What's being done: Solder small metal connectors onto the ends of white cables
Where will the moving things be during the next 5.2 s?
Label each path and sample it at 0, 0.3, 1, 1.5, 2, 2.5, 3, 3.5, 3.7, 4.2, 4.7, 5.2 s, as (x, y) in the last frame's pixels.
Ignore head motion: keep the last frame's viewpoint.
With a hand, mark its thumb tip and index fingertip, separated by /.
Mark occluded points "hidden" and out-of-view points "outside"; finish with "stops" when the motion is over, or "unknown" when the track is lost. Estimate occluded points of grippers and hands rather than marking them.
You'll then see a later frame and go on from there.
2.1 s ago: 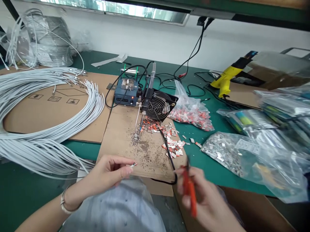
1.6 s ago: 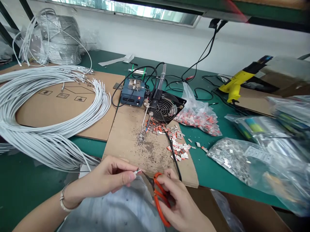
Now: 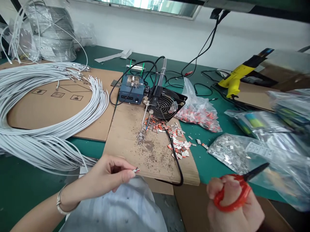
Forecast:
orange-handled scissors: (240, 182) (227, 164) (216, 164) stops
white cable: (134, 171) (137, 168) (141, 169) (140, 170) (126, 154) (135, 135) (141, 135) stops
small metal connector: hidden hidden hidden hidden hidden (182, 147) (147, 134) (149, 133) stops
left hand: (136, 173)/(136, 179) (140, 171)/(136, 177) (143, 170)/(140, 176) (142, 171)/(138, 178) (128, 155)/(126, 158) (137, 136)/(136, 137) (144, 135)/(143, 136) (145, 135)/(145, 138) stops
right hand: (228, 181)/(221, 188) (220, 167)/(225, 173) (142, 167)/(140, 168) (141, 170)/(144, 179) (183, 148)/(182, 149) (181, 147)/(182, 150) (146, 134)/(146, 132) (148, 133)/(148, 133) stops

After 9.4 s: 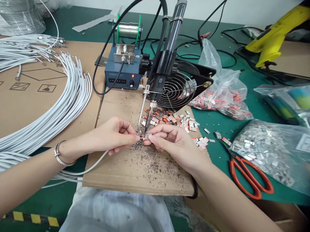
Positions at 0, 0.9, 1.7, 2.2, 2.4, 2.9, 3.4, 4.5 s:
small metal connector: (148, 136) (148, 136) (148, 136) (147, 137) (147, 137) (147, 138) (147, 139) (146, 143)
left hand: (140, 139)/(135, 142) (140, 139)/(135, 142) (140, 140)/(135, 142) (138, 141)/(134, 143) (139, 141)/(135, 143) (139, 140)/(134, 142) (140, 141)/(136, 143) (140, 145)/(135, 149)
right hand: (147, 137)/(147, 136) (147, 136)/(147, 135) (147, 136)/(147, 135) (146, 137)/(147, 136) (146, 137)/(147, 136) (145, 139)/(147, 137) (147, 139)/(148, 138) (146, 145)/(148, 144)

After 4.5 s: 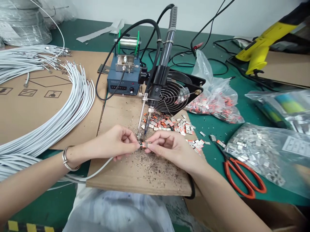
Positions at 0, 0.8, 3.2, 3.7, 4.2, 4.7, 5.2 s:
white cable: hidden hidden (64, 117) (44, 102) hidden outside outside
left hand: (140, 148)/(136, 151) outside/(139, 218) (67, 126)/(60, 124) (36, 115)/(45, 125) unknown
right hand: (146, 147)/(147, 146) outside unknown

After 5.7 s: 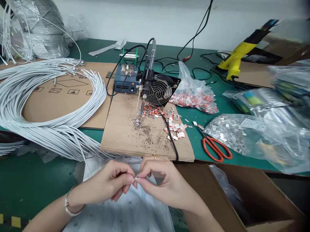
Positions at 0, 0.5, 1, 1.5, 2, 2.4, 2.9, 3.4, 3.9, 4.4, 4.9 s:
white cable: (135, 179) (136, 177) (133, 174) (135, 171) (131, 170) (132, 170) (131, 165) (132, 165) (134, 167) (125, 152) (126, 141)
left hand: (137, 175)/(133, 188) (136, 176)/(132, 184) (138, 178)/(129, 183) (137, 171)/(132, 179) (134, 172)/(130, 177) (132, 172)/(129, 180) (131, 167)/(130, 172) (131, 167)/(130, 173) (134, 170)/(131, 177) (128, 150)/(125, 159) (127, 143)/(127, 142)
right hand: (137, 177)/(139, 185) (149, 164)/(147, 173) (135, 173)/(136, 178) (136, 169)/(140, 174) (152, 157)/(155, 165) (133, 169)/(137, 174) (134, 160)/(138, 170) (150, 155)/(153, 166) (134, 165)/(137, 171) (178, 136)/(174, 136) (177, 135)/(177, 136)

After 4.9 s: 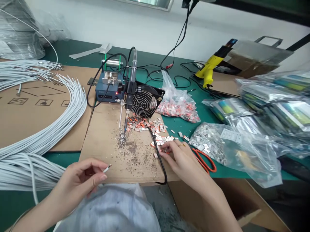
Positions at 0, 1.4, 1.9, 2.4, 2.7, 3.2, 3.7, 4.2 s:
white cable: (106, 170) (131, 197) (134, 199) (135, 199) (117, 154) (119, 137) stops
small metal connector: (161, 149) hidden hidden hidden (140, 159) (126, 137) stops
left hand: (106, 174)/(107, 170) (125, 198)/(133, 197) (125, 202)/(137, 201) (125, 197)/(134, 196) (119, 154)/(117, 159) (122, 136)/(122, 141) stops
right hand: (164, 151)/(163, 151) (117, 207)/(118, 214) (122, 211)/(119, 211) unknown

